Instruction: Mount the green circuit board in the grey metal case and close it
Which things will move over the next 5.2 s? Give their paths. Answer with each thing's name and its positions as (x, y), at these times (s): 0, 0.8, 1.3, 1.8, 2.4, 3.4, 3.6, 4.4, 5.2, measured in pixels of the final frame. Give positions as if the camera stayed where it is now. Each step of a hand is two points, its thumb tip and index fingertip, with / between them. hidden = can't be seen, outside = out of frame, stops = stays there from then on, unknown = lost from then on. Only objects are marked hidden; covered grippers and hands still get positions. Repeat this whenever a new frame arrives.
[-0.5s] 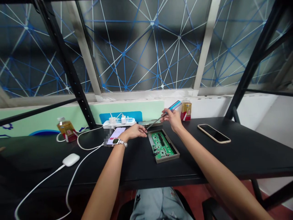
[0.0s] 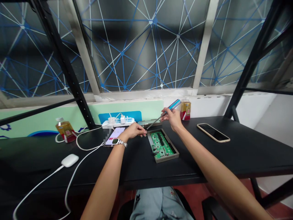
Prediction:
blue-handled screwdriver: (166, 114) (166, 113) (166, 113) (166, 113) (160, 111) (160, 110) (161, 110) (160, 111) (154, 114)
left hand: (148, 133)/(146, 136) (147, 133)/(145, 135) (145, 133)/(145, 134) (145, 134)/(145, 135) (150, 132)/(149, 133) (148, 132)/(149, 133) (148, 132)/(149, 133) (148, 132)/(149, 132) (152, 132)/(152, 132)
right hand: (163, 108)/(163, 112) (164, 109)/(163, 112) (164, 110)/(163, 112) (164, 110)/(163, 112) (154, 115)/(153, 118) (154, 114)/(155, 119) (154, 113)/(154, 119) (154, 115)/(153, 120) (150, 117)/(152, 123)

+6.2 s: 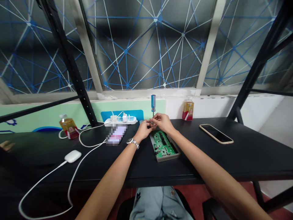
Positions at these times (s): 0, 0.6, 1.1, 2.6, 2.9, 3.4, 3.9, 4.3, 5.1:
blue-handled screwdriver: (153, 112) (154, 112) (152, 112) (153, 112) (153, 112) (150, 112) (152, 112) (152, 112) (163, 110)
left hand: (156, 127)/(154, 129) (157, 127)/(154, 128) (157, 126)/(154, 129) (157, 126)/(154, 127) (156, 125)/(155, 126) (155, 125)/(155, 127) (155, 125)/(157, 126) (155, 126)/(157, 127) (137, 120)/(139, 121)
right hand: (151, 120)/(153, 121) (151, 120)/(152, 122) (151, 121)/(152, 121) (151, 119)/(152, 119) (152, 119)/(153, 120) (149, 110)/(149, 110) (149, 110)/(151, 113) (149, 111)/(151, 112) (161, 106)/(162, 107)

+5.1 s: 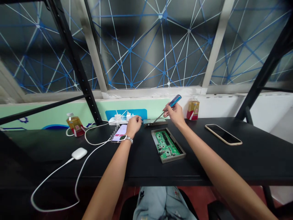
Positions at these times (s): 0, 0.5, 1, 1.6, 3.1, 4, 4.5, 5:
blue-handled screwdriver: (167, 109) (158, 116) (164, 113) (165, 112) (167, 109) (165, 109) (168, 109) (165, 109)
left hand: (141, 119)/(143, 120) (139, 121)/(141, 121) (147, 129)/(146, 127) (148, 128)/(148, 129) (159, 127)/(160, 128) (169, 125)/(166, 127) stops
right hand: (165, 105)/(167, 106) (156, 113)/(157, 113) (161, 110)/(162, 110) (164, 111)/(165, 110) (163, 113)/(165, 120) (164, 119)/(166, 120) (164, 117)/(167, 119) (163, 116)/(164, 117)

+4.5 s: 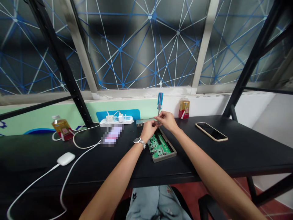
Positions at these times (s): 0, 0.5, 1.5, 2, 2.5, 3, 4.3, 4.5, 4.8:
blue-handled screwdriver: (159, 110) (156, 110) (157, 111) (158, 110) (158, 110) (157, 111) (163, 108) (173, 118) (183, 138)
left hand: (160, 125)/(159, 127) (160, 125)/(160, 127) (160, 124)/(162, 126) (160, 125)/(163, 126) (160, 125)/(162, 128) (159, 125)/(161, 127) (158, 128)/(160, 125) (159, 129)/(163, 126) (161, 132)/(164, 130)
right hand: (155, 117)/(159, 119) (155, 117)/(156, 117) (156, 112)/(156, 110) (155, 108)/(159, 109) (155, 108)/(160, 111) (154, 109)/(157, 113) (161, 107)/(161, 107) (172, 120)/(172, 120) (187, 142)/(181, 141)

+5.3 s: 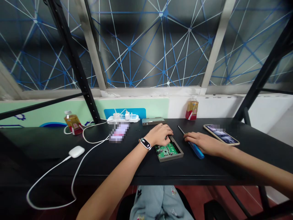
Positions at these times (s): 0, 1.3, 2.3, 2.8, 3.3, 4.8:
grey metal case with green circuit board: (167, 145) (165, 149) (166, 146) (160, 130) (157, 122) (159, 123)
grey metal case cover: (153, 121) (150, 122) (173, 106) (173, 113) hidden (165, 121)
left hand: (168, 138)/(172, 137) (173, 147)/(165, 139) (164, 136)/(158, 137) (155, 121)/(153, 121) (154, 115)/(150, 111) (159, 116)/(153, 112)
right hand: (195, 142)/(185, 143) (159, 126)/(156, 123) (180, 106)/(181, 107) (181, 111)/(178, 116) unknown

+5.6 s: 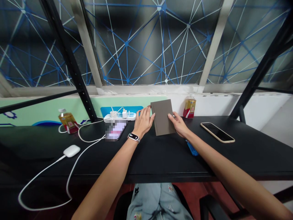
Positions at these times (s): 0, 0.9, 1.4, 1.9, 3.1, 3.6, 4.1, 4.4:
grey metal case with green circuit board: (161, 118) (161, 118) (161, 119) (155, 121) (159, 122) (159, 133) (156, 134) (156, 135)
grey metal case cover: (163, 117) (163, 117) (163, 117) (155, 129) (159, 135) (162, 144) (157, 146) (158, 146)
left hand: (155, 115)/(153, 107) (156, 116)/(150, 106) (156, 116)/(151, 107) (147, 111)/(152, 120) (152, 114)/(151, 118) (138, 128)/(137, 127) stops
right hand: (169, 115)/(168, 114) (168, 116)/(169, 116) (168, 117)/(170, 116) (166, 124)/(163, 122) (162, 119)/(161, 117) (159, 126)/(160, 130) (159, 129)/(162, 126) (178, 122)/(183, 124)

